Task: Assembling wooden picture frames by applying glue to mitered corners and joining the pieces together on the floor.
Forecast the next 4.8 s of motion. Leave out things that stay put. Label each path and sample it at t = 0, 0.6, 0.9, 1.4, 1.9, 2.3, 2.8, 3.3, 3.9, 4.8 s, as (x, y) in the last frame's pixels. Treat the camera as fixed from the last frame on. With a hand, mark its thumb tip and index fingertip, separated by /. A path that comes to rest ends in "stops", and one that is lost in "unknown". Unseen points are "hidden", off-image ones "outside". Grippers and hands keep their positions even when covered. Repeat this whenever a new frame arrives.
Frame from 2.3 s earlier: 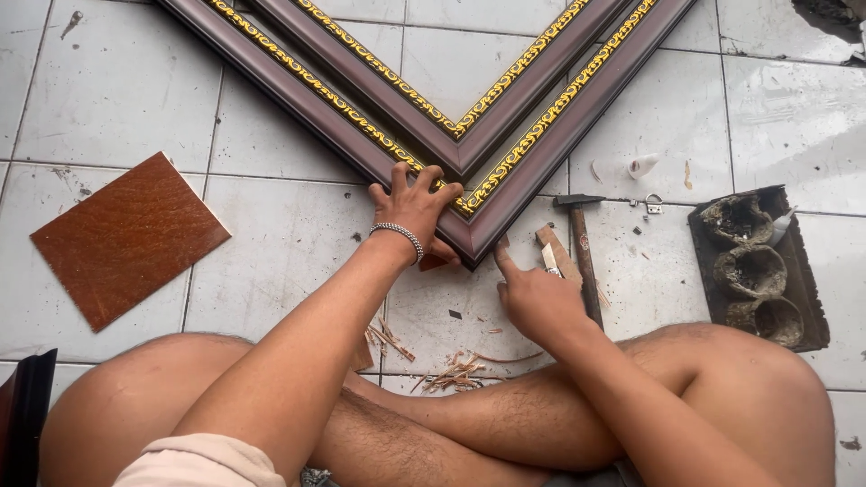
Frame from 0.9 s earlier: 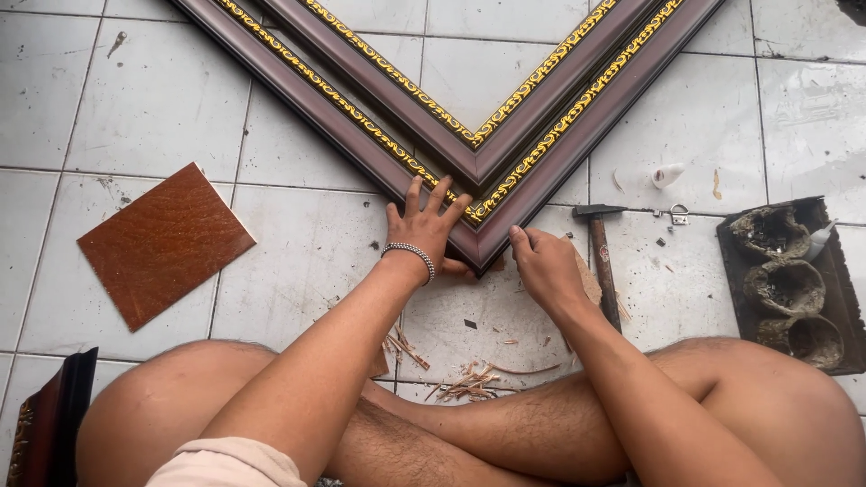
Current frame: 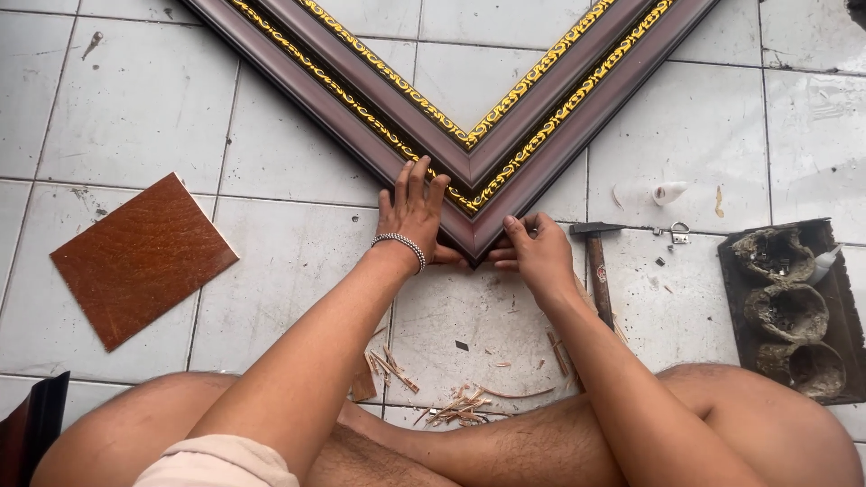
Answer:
L-shaped brown frame half with gold trim: (474, 235) (495, 196) (495, 213) (500, 247) (476, 272) (474, 269) (473, 258) (477, 256) (478, 248) (427, 295)
L-shaped brown frame half with gold trim: (471, 165) (471, 165) (471, 165) (471, 165) (485, 117) (494, 135) (477, 133) stops
small brown plywood piece: (451, 257) (444, 252) (450, 263) (448, 281) stops
left hand: (458, 263)/(447, 184) (470, 228)/(478, 152) (485, 249)/(485, 177) (474, 272)/(491, 216) (461, 301)/(457, 204) (458, 297)/(449, 199) (453, 284)/(449, 197) (448, 267)/(458, 249) (551, 230)/(526, 174) (384, 207)/(315, 228)
right hand: (507, 219)/(507, 232) (472, 264)/(468, 251) (461, 310)/(458, 270) (465, 305)/(466, 299) (445, 129)/(462, 84) (435, 127)/(474, 108) (438, 110)/(460, 96) (625, 243)/(587, 278) (599, 225)/(566, 228) (547, 224)/(549, 204)

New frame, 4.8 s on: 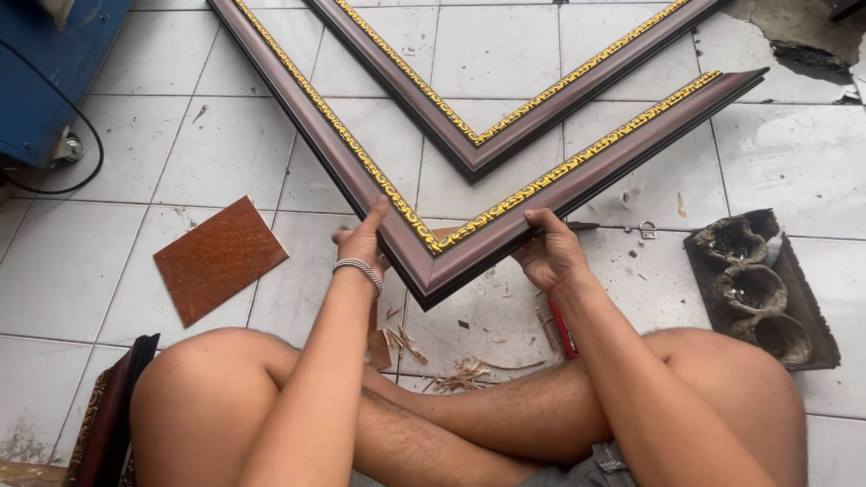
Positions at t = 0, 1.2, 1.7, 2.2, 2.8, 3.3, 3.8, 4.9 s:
L-shaped brown frame half with gold trim: (432, 275) (644, 222) (625, 223) (568, 79) (480, 256) stops
small white glue bottle: (631, 198) (631, 198) (631, 198) (631, 198) (631, 198) (641, 200) (512, 201) (484, 234)
left hand: (396, 194)/(347, 224) (660, 141)/(639, 138) (631, 150)/(613, 153) (551, 119)/(534, 98) (383, 180)/(354, 173) (381, 193)/(352, 205) (374, 193)/(355, 210) (381, 190)/(357, 214)
right hand: (526, 216)/(531, 206) (837, 207)/outside (780, 179)/outside (558, 106)/(614, 46) (585, 177)/(583, 164) (624, 198)/(642, 186) (506, 215)/(515, 198) (478, 240)/(487, 228)

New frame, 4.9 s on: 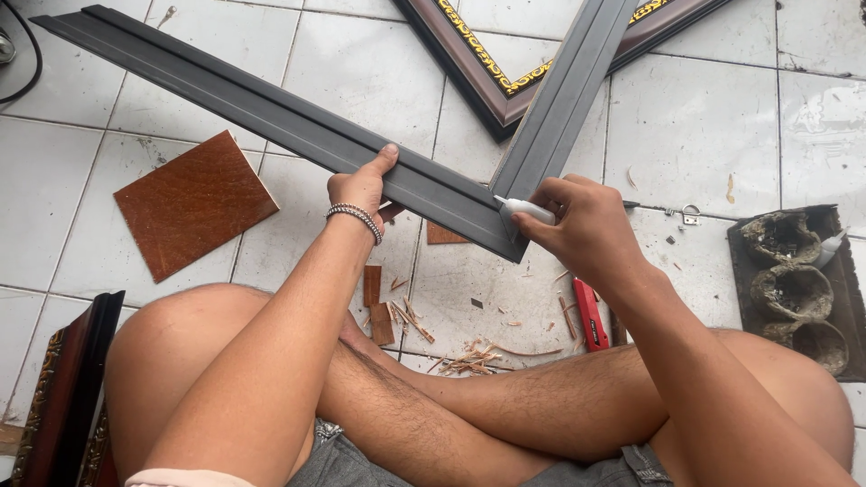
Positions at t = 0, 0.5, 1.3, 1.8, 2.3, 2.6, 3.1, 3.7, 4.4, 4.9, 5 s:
small white glue bottle: (528, 211) (525, 213) (525, 213) (530, 224) (529, 225) (530, 230) (534, 241) (540, 252) (541, 259) stops
right hand: (519, 217)/(530, 204) (516, 220)/(525, 208) (516, 219)/(525, 209) (522, 230)/(532, 222) (521, 234)/(531, 225) (521, 238)/(531, 229) (527, 249)/(536, 240) (534, 261)/(544, 257) (531, 267)/(543, 264) stops

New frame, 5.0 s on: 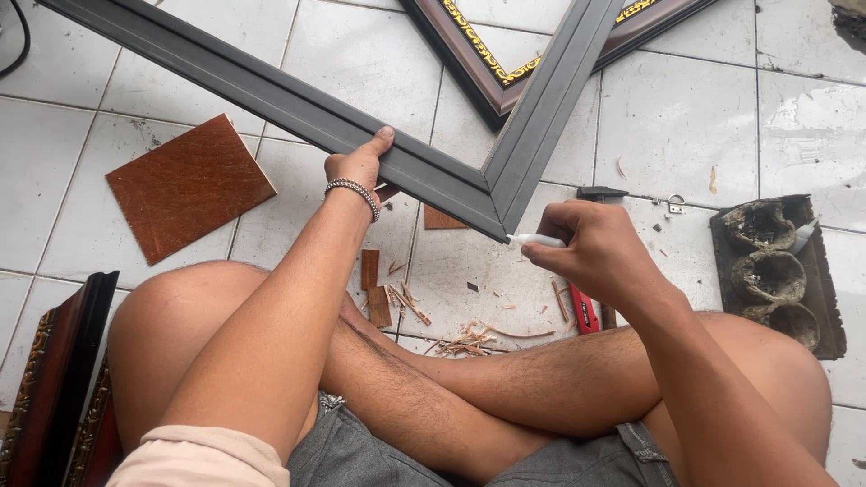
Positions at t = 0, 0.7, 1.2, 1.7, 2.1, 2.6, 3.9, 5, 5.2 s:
L-shaped brown frame half with gold trim: (495, 208) (495, 207) (501, 207) (506, 206) (521, 210) (526, 216) (546, 222) (788, 216) (818, 202)
small white glue bottle: (540, 241) (553, 216) (658, 206) (649, 219) stops
left hand: (396, 126)/(361, 150) (395, 126)/(356, 152) (395, 132)/(358, 156) (398, 134)/(366, 158) (407, 141)/(373, 166) (415, 144)/(380, 171) (436, 142)/(399, 147) (737, 111)/(712, 148) (773, 113)/(746, 126)
right hand: (530, 248)/(542, 246) (548, 226)/(553, 226) (645, 213)/(672, 205) (672, 222)/(703, 209) (520, 177)/(558, 188) (502, 188)/(539, 189) (495, 238)/(513, 164) (765, 181)/(857, 144) (839, 171)/outside

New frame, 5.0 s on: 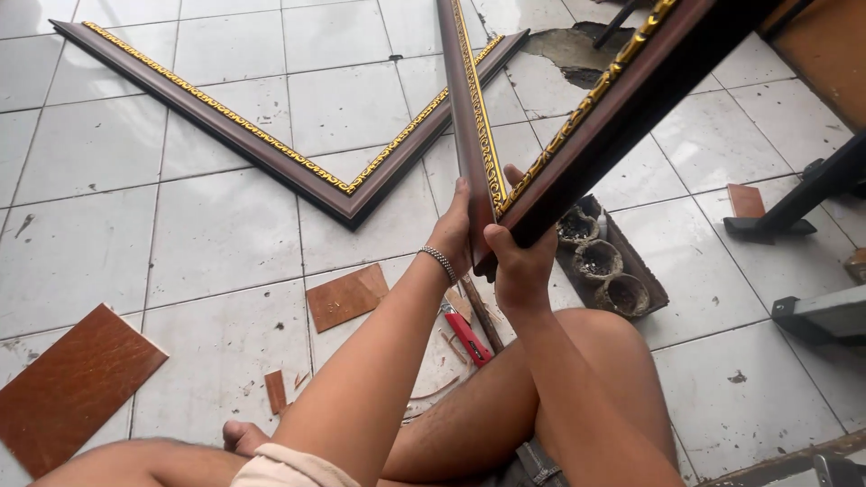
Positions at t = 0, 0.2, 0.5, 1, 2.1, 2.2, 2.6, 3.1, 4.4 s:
L-shaped brown frame half with gold trim: (491, 239) (509, 228) (483, 218) (293, 298) (263, 321) (257, 326) (242, 335) stops
L-shaped brown frame half with gold trim: (350, 208) (350, 208) (350, 208) (350, 208) (350, 208) (350, 208) (350, 208) (345, 208) (488, 168)
left hand: (476, 172)/(493, 194) (505, 164)/(507, 172) (465, 147)/(450, 148) (241, 226)/(225, 240) (235, 274)/(221, 285) (231, 276)/(217, 291) (204, 271)/(200, 294) (141, 205)/(167, 197) (148, 85)/(164, 118)
right hand: (483, 219)/(521, 178) (518, 198)/(552, 162) (505, 199)/(519, 147) (314, 278)/(307, 234) (266, 306)/(270, 303) (255, 312)/(259, 317) (247, 321)/(261, 354) (280, 210)/(290, 194) (388, 168)/(396, 121)

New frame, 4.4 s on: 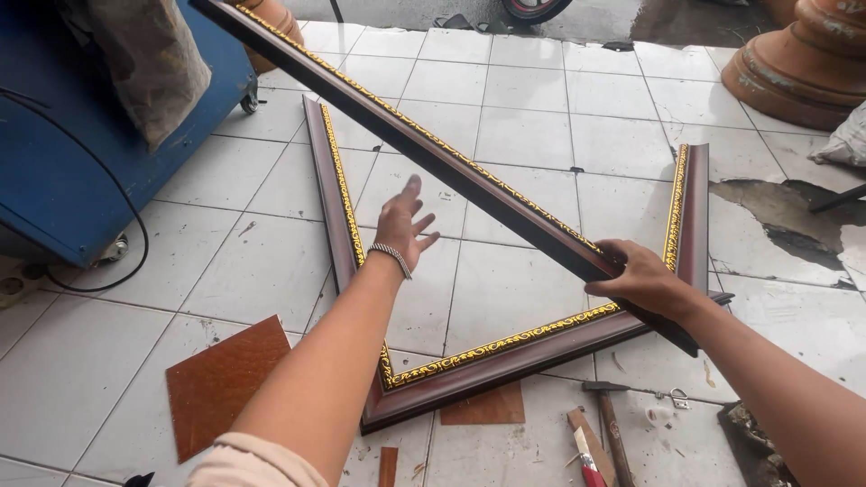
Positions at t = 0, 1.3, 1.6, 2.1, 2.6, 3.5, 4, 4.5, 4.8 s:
L-shaped brown frame half with gold trim: (380, 405) (380, 405) (380, 405) (380, 405) (380, 398) (339, 360) (253, 264) (245, 251) (259, 247)
L-shaped brown frame half with gold trim: (686, 322) (582, 206) (615, 199) (640, 224) (674, 177) (627, 197) (585, 197) (556, 210) (558, 207)
left hand: (420, 175)/(405, 193) (422, 186)/(378, 180) (461, 263)/(466, 240) (479, 326)/(497, 334) (596, 369)/(585, 350) (509, 359)/(532, 313) (364, 312)/(400, 287) (402, 335)/(414, 296) (465, 344)/(465, 309)
right hand: (583, 293)/(598, 246) (451, 231)/(451, 187) (509, 243)/(529, 226) (507, 363)/(566, 328) (680, 444)/(699, 386) (632, 305)/(649, 277) (580, 283)/(598, 266) (531, 316)/(557, 311) (535, 317)/(556, 339)

